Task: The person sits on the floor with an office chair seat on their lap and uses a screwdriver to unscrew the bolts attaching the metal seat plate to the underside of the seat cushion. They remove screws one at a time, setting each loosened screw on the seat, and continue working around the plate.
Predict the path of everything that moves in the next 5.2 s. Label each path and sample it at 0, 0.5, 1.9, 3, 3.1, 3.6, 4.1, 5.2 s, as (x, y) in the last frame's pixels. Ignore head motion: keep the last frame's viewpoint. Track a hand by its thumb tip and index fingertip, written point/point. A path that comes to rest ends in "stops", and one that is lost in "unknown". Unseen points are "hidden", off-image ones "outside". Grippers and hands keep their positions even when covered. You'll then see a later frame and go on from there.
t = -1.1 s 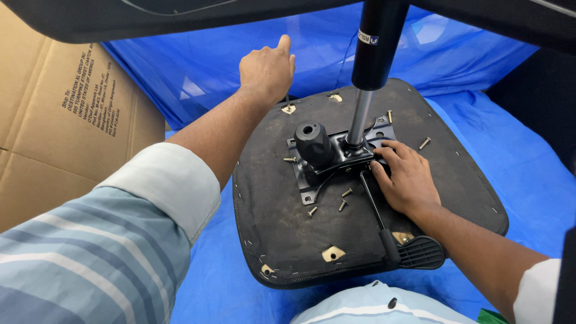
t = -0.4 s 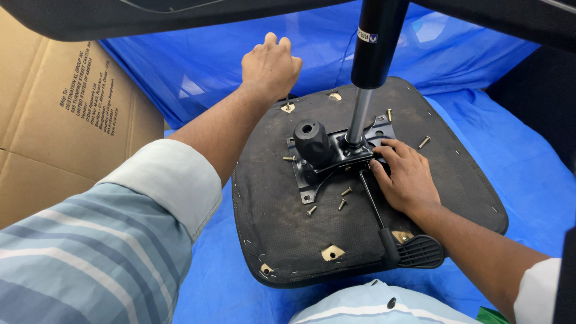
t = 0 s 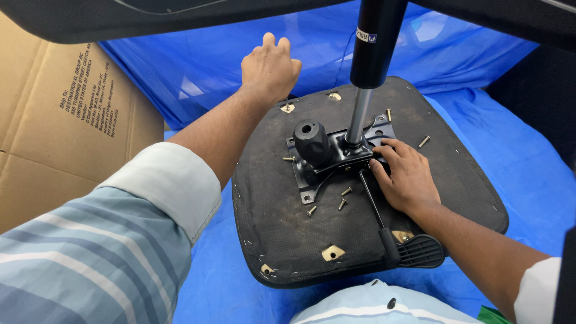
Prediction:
screwdriver with patterned handle: (287, 98) (288, 95) (289, 99) (288, 95) (288, 96) (287, 93) (286, 86) (286, 168)
metal screw: (288, 108) (289, 108) (290, 108) (289, 108) (289, 108) (289, 108) (290, 108) (326, 112)
left hand: (294, 55)/(281, 55) (291, 60)/(278, 60) (299, 62)/(284, 67) (294, 61)/(281, 58) (297, 59)/(281, 64) (292, 51)/(278, 58) (287, 51)/(271, 55) (271, 135)/(267, 131)

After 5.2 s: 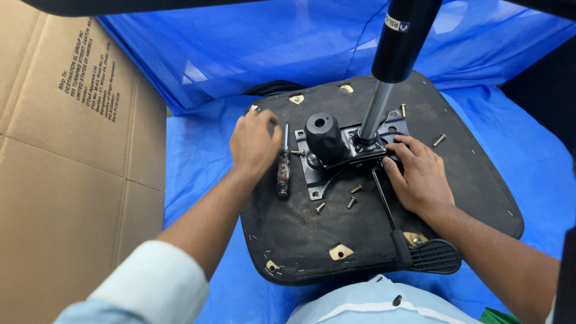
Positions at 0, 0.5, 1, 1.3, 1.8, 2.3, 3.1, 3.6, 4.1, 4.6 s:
screwdriver with patterned handle: (284, 164) (284, 164) (284, 164) (284, 164) (284, 164) (284, 164) (294, 160) (286, 158) (266, 85) (332, 59)
left hand: (277, 128)/(272, 123) (290, 100)/(293, 100) (289, 100)/(291, 96) (291, 99)/(289, 100) (308, 95)/(301, 97) (308, 117)/(293, 118) (302, 197)/(302, 166) (299, 194)/(294, 168) (277, 84)/(276, 80) (332, 41)/(322, 44)

